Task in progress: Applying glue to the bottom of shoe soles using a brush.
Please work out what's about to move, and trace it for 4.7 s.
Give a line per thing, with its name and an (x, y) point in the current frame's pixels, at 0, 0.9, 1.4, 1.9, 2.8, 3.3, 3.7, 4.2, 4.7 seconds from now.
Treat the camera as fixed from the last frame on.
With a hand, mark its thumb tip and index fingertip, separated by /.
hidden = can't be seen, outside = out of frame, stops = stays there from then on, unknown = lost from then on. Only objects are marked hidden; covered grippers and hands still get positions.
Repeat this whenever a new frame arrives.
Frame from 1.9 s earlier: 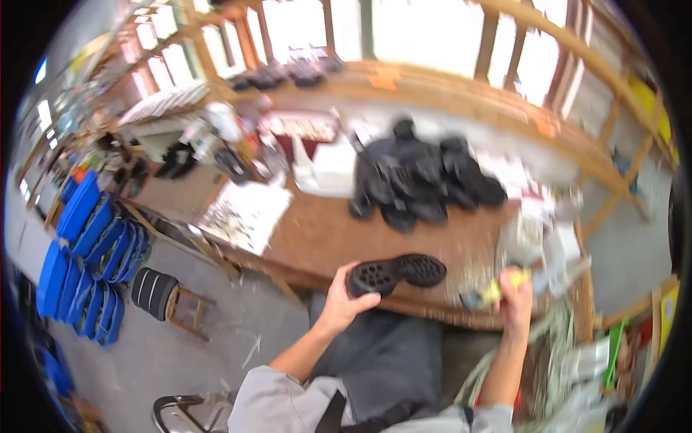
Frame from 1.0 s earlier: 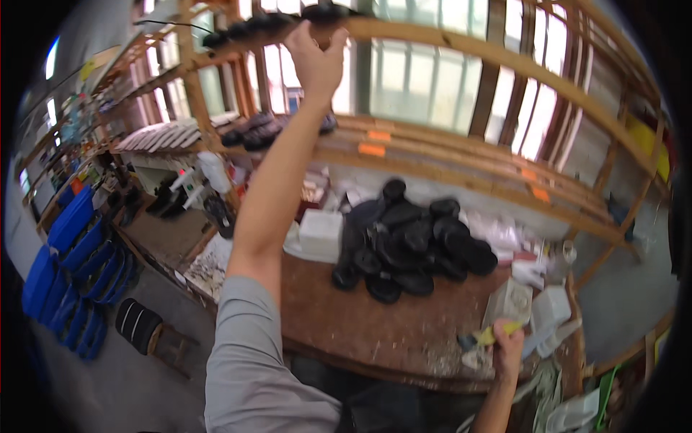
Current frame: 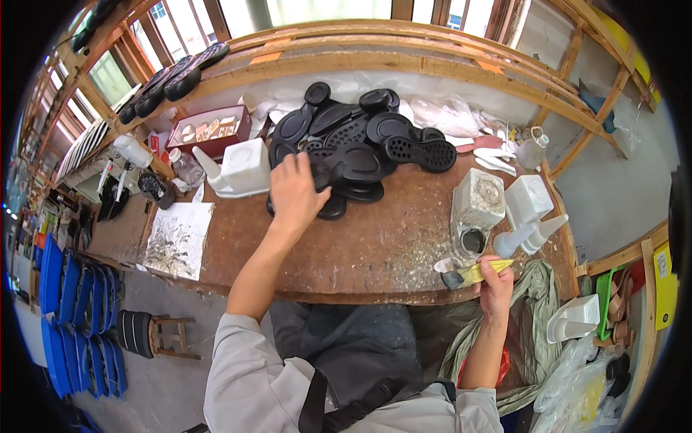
yellow-handled glue brush: (476, 274) (488, 236) (496, 235) (497, 244) (464, 315) (462, 325) (411, 359) (386, 382) (380, 393)
black rubber shoe sole: (341, 168) (335, 246) (386, 249) (390, 267) (384, 331) (383, 333) (385, 325) (388, 326) (398, 330)
left hand: (325, 189)/(305, 156) (348, 271)/(344, 217) (391, 289)/(349, 229) (391, 312)/(353, 260) (291, 371)/(362, 344) (290, 374)/(366, 352) (296, 353)/(374, 331) (292, 331)/(373, 318) (324, 334)/(369, 305)
right hand: (486, 262)/(479, 261) (486, 233)/(488, 232) (494, 232)/(496, 231) (499, 240)/(500, 240) (476, 308)/(476, 296) (472, 320)/(477, 305) (409, 360)/(421, 345) (385, 384)/(392, 367) (378, 397)/(390, 384)

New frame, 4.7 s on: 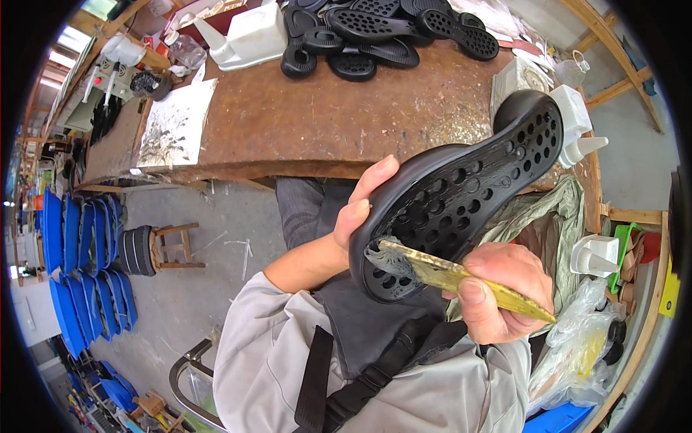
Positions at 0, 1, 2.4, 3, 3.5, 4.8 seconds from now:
yellow-handled glue brush: (454, 278) (466, 299) (464, 208) (551, 147) (535, 133) (540, 169)
black rubber shoe sole: (465, 193) (467, 233) (418, 192) (402, 205) (419, 177) (459, 167)
left hand: (365, 193)/(425, 157) (418, 290)/(436, 191) (347, 144)/(435, 116) (365, 151)/(422, 157) (399, 172)/(431, 183) (434, 170)/(461, 178)
right hand: (449, 285)/(472, 262) (457, 305)/(473, 293) (455, 215)/(471, 185) (556, 140)/(553, 139) (533, 127)/(533, 129) (560, 159)/(553, 150)

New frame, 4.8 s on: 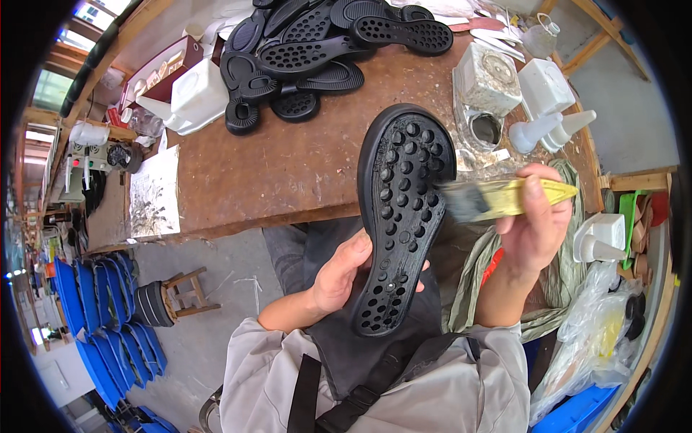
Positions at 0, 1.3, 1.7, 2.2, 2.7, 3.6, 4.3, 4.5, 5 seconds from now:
yellow-handled glue brush: (504, 197) (409, 356) (384, 384) (377, 387) (377, 388) (405, 356) (471, 210) (478, 209) (484, 194)
black rubber shoe sole: (402, 216) (364, 242) (344, 247) (349, 257) (383, 278) (386, 302) (309, 225) (268, 213) (145, 0)
left hand: (367, 236)/(413, 221) (309, 270)/(380, 242) (282, 261)/(357, 240) (292, 257)/(362, 243) (331, 258)/(394, 263) (366, 274)/(400, 286) (320, 283)/(277, 222) (267, 264)/(223, 212) (145, 9)/(115, 26)
right hand: (530, 180)/(520, 168) (411, 356)/(425, 343) (384, 386)/(392, 375) (380, 383)/(382, 376) (375, 391)/(373, 382) (392, 379)/(387, 360) (480, 197)/(475, 189) (483, 195)/(480, 189) (494, 179)/(489, 176)

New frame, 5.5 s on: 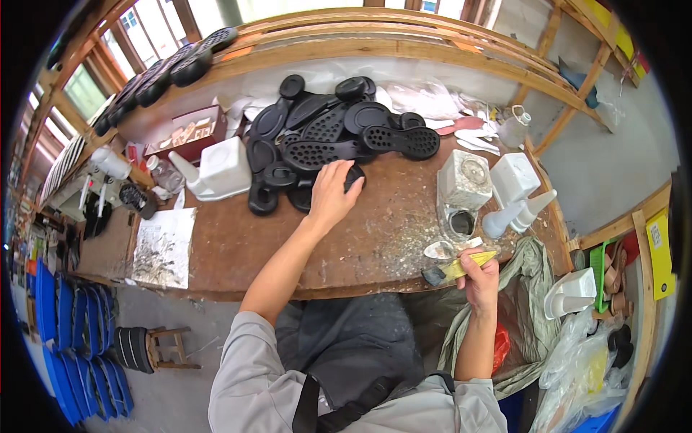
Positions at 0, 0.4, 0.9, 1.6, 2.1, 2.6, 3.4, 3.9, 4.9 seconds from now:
yellow-handled glue brush: (460, 267) (477, 264) (482, 222) (486, 220) (483, 225) (495, 257) (466, 293) (439, 333) (404, 360)
black rubber shoe sole: (400, 141) (407, 150) (348, 236) (357, 225) (359, 239) (365, 274) (372, 339) (377, 339) (371, 335)
left hand: (360, 178)/(350, 158) (387, 153)/(367, 138) (310, 280)/(314, 249) (362, 247)/(338, 192) (363, 287)/(313, 228) (371, 331)/(318, 284) (279, 357)/(349, 332) (271, 354)/(353, 331) (284, 334)/(365, 331)
right hand: (467, 256)/(462, 255) (483, 252)/(479, 252) (479, 218)/(481, 217) (481, 216)/(483, 216) (481, 220)/(483, 222) (504, 246)/(498, 241) (478, 282)/(477, 269) (440, 330)/(449, 315) (409, 361)/(415, 342)

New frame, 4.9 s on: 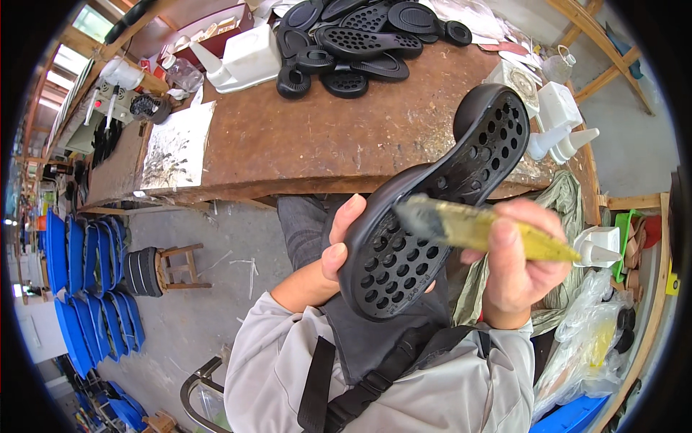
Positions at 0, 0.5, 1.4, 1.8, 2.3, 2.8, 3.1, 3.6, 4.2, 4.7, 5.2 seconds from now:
yellow-handled glue brush: (481, 231) (444, 283) (452, 280) (448, 301) (473, 270) (466, 286) (475, 274) (452, 194) (437, 235) (507, 199) (527, 130)
black rubber shoe sole: (438, 195) (447, 201) (451, 210) (449, 237) (449, 241) (444, 241) (439, 231) (395, 227) (396, 223) (396, 204) (413, 195)
left hand: (318, 202)/(419, 205) (340, 224)/(384, 168) (411, 292)/(374, 202) (410, 305)/(401, 204) (421, 304)/(419, 198) (416, 301)/(420, 188) (406, 293)/(419, 173) (308, 183)/(393, 125) (313, 201)/(407, 129) (332, 158)/(405, 133) (393, 193)/(427, 203)
right hand: (486, 232)/(495, 205) (440, 287)/(454, 264) (446, 287)/(459, 263) (442, 310)/(455, 294) (468, 276)/(481, 251) (459, 298)/(469, 276) (467, 291)/(474, 272) (449, 193)/(456, 171) (430, 239)/(442, 215) (516, 187)/(516, 174) (525, 125)/(525, 127)

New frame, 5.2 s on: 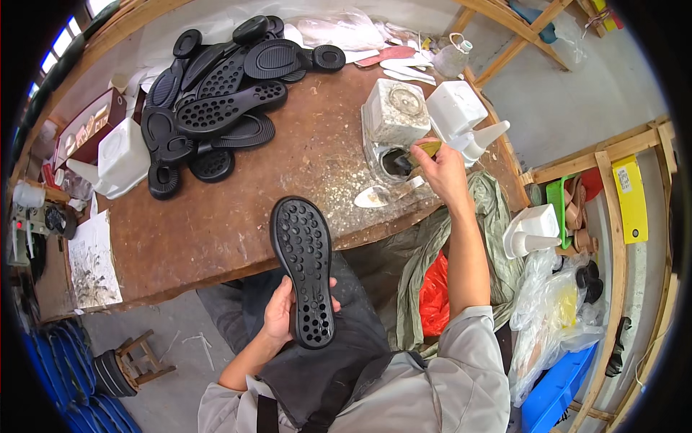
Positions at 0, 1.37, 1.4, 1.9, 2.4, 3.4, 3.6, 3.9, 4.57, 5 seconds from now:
yellow-handled glue brush: (421, 153) (426, 236) (414, 246) (401, 277) (368, 382) (344, 423) (339, 409) (340, 425) (348, 369) (367, 247)
black rubber shoe sole: (306, 271) (324, 268) (325, 271) (332, 313) (315, 330) (285, 324) (289, 322) (310, 324) (316, 334) (255, 265)
left hand: (285, 277)/(324, 271) (297, 292)/(333, 261) (296, 297)/(333, 266) (298, 346)/(344, 313) (277, 369)/(331, 328) (238, 323)/(293, 295) (247, 317)/(304, 298) (271, 307)/(323, 301) (292, 308)/(325, 311) (200, 293)/(236, 254)
right hand: (417, 149)/(418, 148) (452, 211)/(443, 203) (437, 225)/(431, 215) (415, 273)/(420, 247) (370, 379)/(377, 368) (343, 423)/(342, 422) (338, 413)/(335, 407) (339, 423)/(330, 423) (339, 388)/(328, 376) (364, 245)/(359, 233)

